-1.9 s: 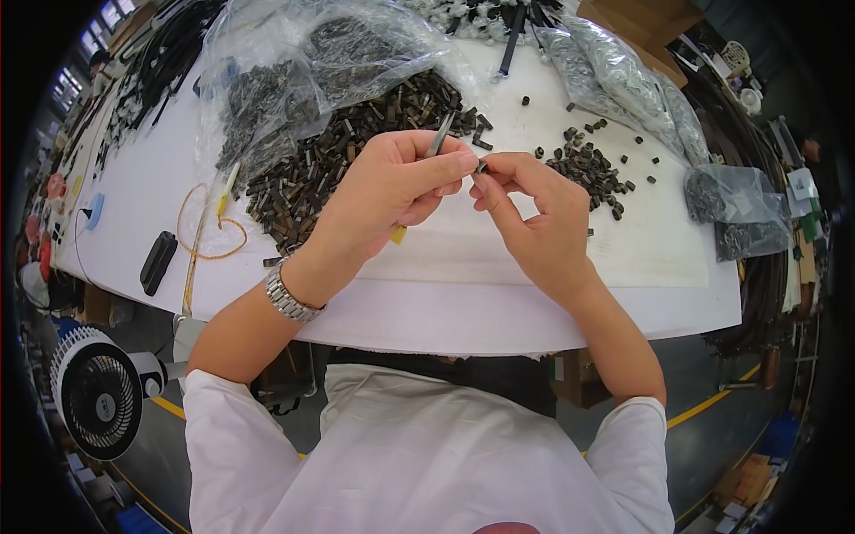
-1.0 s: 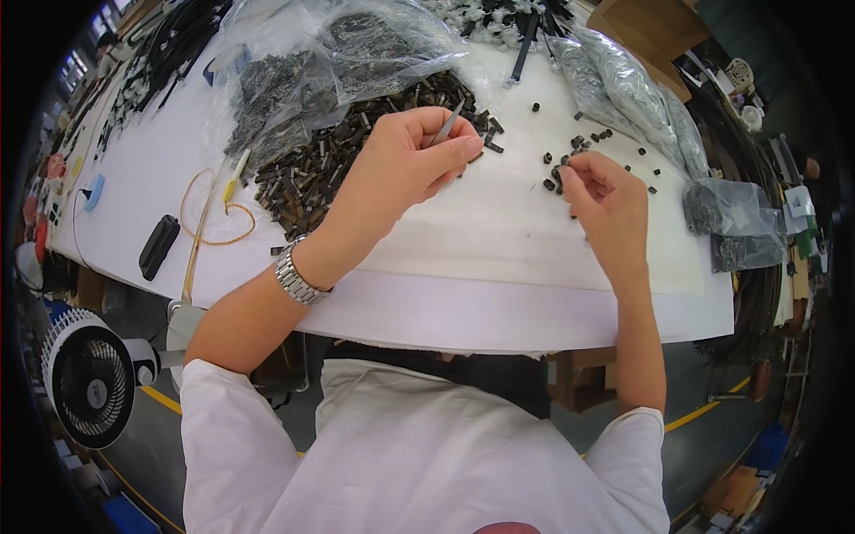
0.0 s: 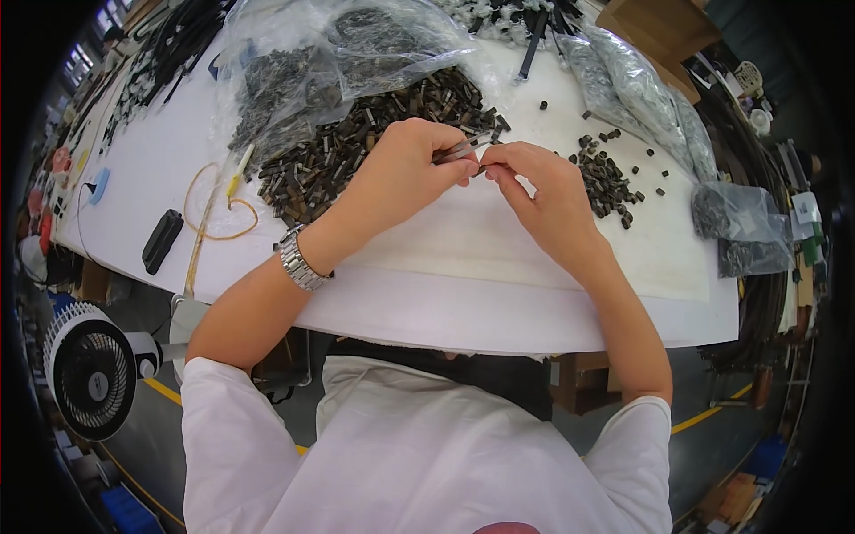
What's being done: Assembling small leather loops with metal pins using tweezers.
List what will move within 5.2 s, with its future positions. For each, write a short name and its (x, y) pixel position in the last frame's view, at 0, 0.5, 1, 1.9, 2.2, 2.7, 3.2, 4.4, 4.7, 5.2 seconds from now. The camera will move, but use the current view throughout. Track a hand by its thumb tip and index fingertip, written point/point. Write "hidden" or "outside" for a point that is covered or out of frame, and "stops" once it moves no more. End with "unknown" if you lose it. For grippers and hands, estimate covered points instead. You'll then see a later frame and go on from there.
metal tweezers with yellow end: (452, 152) (458, 165) (462, 165) (464, 173) (459, 178) (462, 179) (472, 195) (464, 180) (443, 137) (433, 151)
small dark leather loop: (481, 168) (483, 192) (479, 169) (480, 165) (479, 172) (483, 172) (492, 177) (490, 176) (486, 146) (502, 154)
left hand: (468, 161)/(461, 162) (478, 192)/(470, 194) (479, 170)/(463, 172) (469, 165)/(465, 164) (470, 171)/(468, 167) (469, 173)/(474, 165) (479, 182)/(481, 177) (480, 187)/(469, 178) (483, 148)/(478, 150) (489, 150)/(502, 147)
right hand: (499, 169)/(493, 161) (497, 186)/(487, 179) (485, 167)/(484, 177) (496, 164)/(486, 164) (488, 174)/(478, 175) (492, 172)/(480, 172) (503, 167)/(486, 172) (497, 182)/(502, 179) (493, 150)/(496, 149) (511, 164)/(506, 146)

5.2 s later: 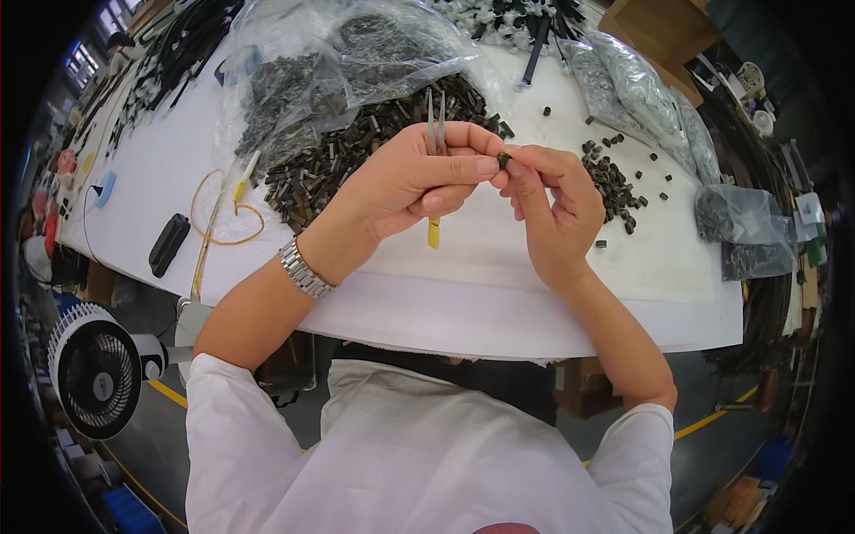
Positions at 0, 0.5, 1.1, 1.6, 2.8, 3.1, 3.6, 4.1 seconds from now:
metal tweezers with yellow end: (436, 158) (462, 177) (444, 143) (477, 170) (482, 167) (482, 170) (471, 195) (496, 205)
small dark leather loop: (504, 160) (490, 160) (497, 165) (509, 156) (490, 167) (496, 168) (497, 197) (517, 201)
left hand: (490, 156)/(504, 153) (480, 162)/(481, 150) (473, 152)/(471, 148) (483, 186)/(485, 171) (473, 175)/(465, 179) (464, 174)/(464, 172) (466, 196)/(458, 204) (495, 204)/(478, 234)
right hand: (513, 170)/(508, 152) (496, 171)/(491, 155) (509, 171)/(497, 167) (519, 160)/(512, 159) (494, 175)/(505, 165) (496, 181)/(508, 166) (502, 206)/(490, 190) (534, 198)/(497, 188)

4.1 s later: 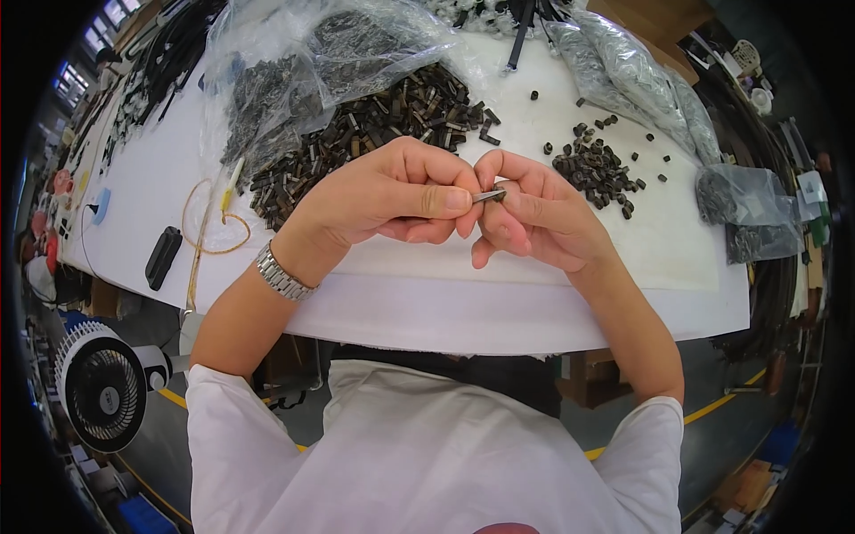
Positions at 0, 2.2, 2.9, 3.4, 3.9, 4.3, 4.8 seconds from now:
metal tweezers with yellow end: (476, 199) (446, 123) (450, 158) (464, 175) (468, 168) (470, 164) (456, 161)
small dark leather loop: hidden hidden (477, 182) (487, 207) (484, 175) (477, 173) (466, 171)
left hand: (474, 198)/(459, 231) (446, 126)/(451, 152) (472, 162)/(468, 160) (479, 196)/(479, 200) (479, 186)/(458, 183) (469, 173)/(451, 171) (456, 170)/(445, 164)
right hand: (516, 189)/(478, 180) (543, 148)/(554, 136) (497, 179)/(491, 170) (503, 195)/(497, 191) (490, 173)/(487, 176) (481, 164)/(482, 179) (479, 165)/(474, 169)

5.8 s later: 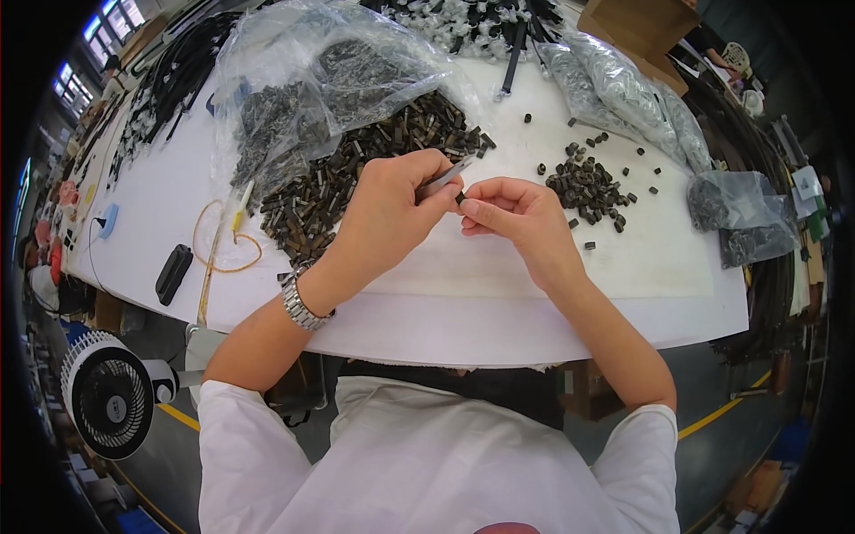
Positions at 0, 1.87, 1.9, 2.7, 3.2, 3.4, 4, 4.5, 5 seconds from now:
metal tweezers with yellow end: (438, 182) (434, 182) (433, 180) (442, 178) (409, 158) (387, 152) (425, 143) (486, 181) (448, 231)
small dark leather loop: (460, 199) (480, 201) (481, 199) hidden hidden hidden hidden hidden hidden
left hand: (452, 191)/(445, 186) (464, 202)/(461, 189) (465, 202)/(463, 190) (481, 215)/(462, 211) (434, 163)/(431, 170) (414, 140)/(416, 147) (432, 153)/(432, 157) (496, 197)/(484, 198) (460, 227)/(456, 226)
right hand: (470, 200)/(464, 196) (491, 196)/(482, 198) (493, 194)/(483, 196) (491, 207)/(476, 203) (431, 198)/(415, 199) (518, 179)/(498, 180) (668, 395)/(651, 384) (540, 386)/(533, 388) unknown

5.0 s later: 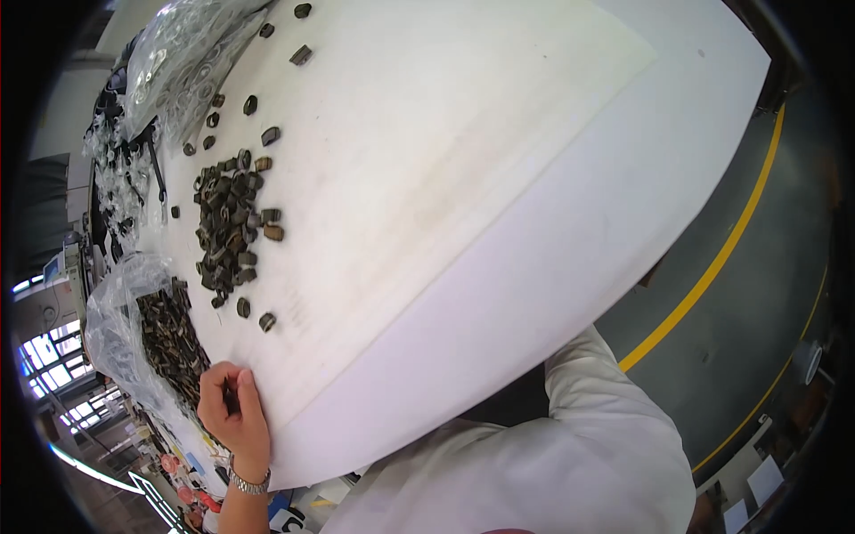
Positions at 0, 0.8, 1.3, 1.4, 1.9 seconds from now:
metal tweezers with yellow end: (231, 396) hidden hidden hidden (217, 350)
left hand: (239, 371)/(236, 376) (225, 397)/(220, 399) (217, 377)/(217, 382) (216, 386)/(217, 392) (232, 337)/(227, 341)

